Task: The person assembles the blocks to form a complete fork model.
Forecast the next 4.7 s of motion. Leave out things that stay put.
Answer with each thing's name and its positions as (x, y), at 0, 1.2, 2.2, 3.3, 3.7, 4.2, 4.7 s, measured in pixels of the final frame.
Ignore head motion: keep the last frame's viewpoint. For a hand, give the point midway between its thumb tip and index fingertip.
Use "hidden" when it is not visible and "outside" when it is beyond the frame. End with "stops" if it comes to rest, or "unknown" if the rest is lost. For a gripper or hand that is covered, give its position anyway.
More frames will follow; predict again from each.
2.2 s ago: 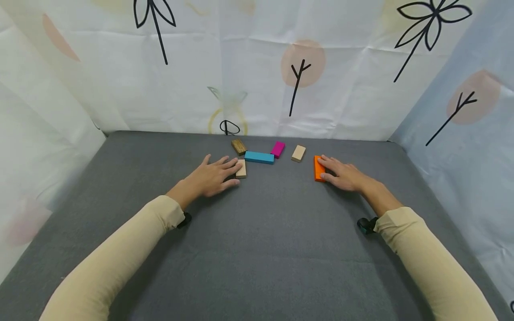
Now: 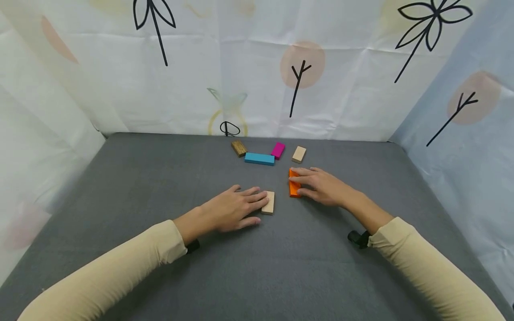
short natural wood block: (268, 202) (282, 212) hidden hidden (284, 214) hidden hidden
long orange block: (295, 183) (288, 183) (283, 187) stops
left hand: (264, 212) (279, 227) unknown
right hand: (293, 186) (288, 186) (282, 191) stops

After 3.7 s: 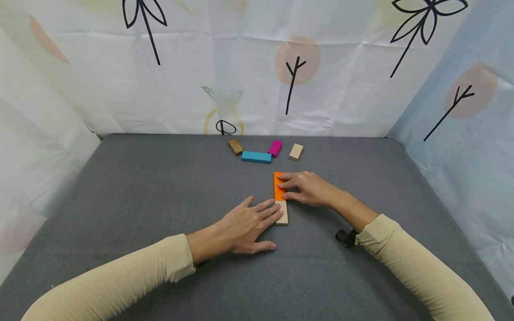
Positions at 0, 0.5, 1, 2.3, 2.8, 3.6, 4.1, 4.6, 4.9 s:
long blue block: (256, 157) (256, 157) (256, 157) (256, 157) (256, 157) (262, 160) (265, 162) hidden hidden
right hand: (279, 192) (279, 192) (279, 193) (282, 210) (282, 211) unknown

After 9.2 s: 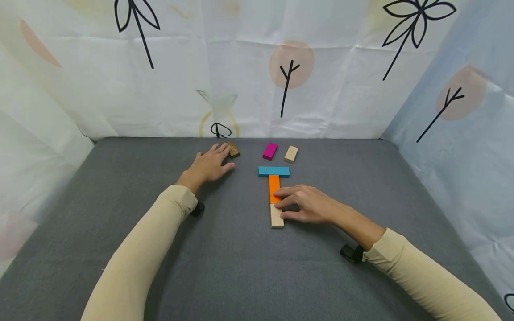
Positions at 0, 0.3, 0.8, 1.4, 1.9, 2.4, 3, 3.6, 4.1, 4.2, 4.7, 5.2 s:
short brown block: (231, 150) (231, 150) hidden hidden hidden (248, 156) (250, 157) hidden hidden hidden hidden hidden

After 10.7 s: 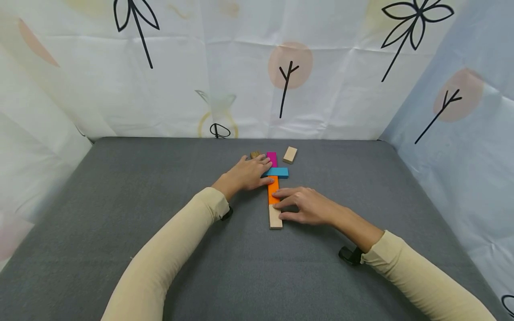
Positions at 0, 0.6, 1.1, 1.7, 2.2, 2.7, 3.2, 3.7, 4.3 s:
right hand: (275, 214) (275, 214) (275, 213) (275, 214) (275, 204) (283, 172) (292, 157) (292, 161) (292, 163)

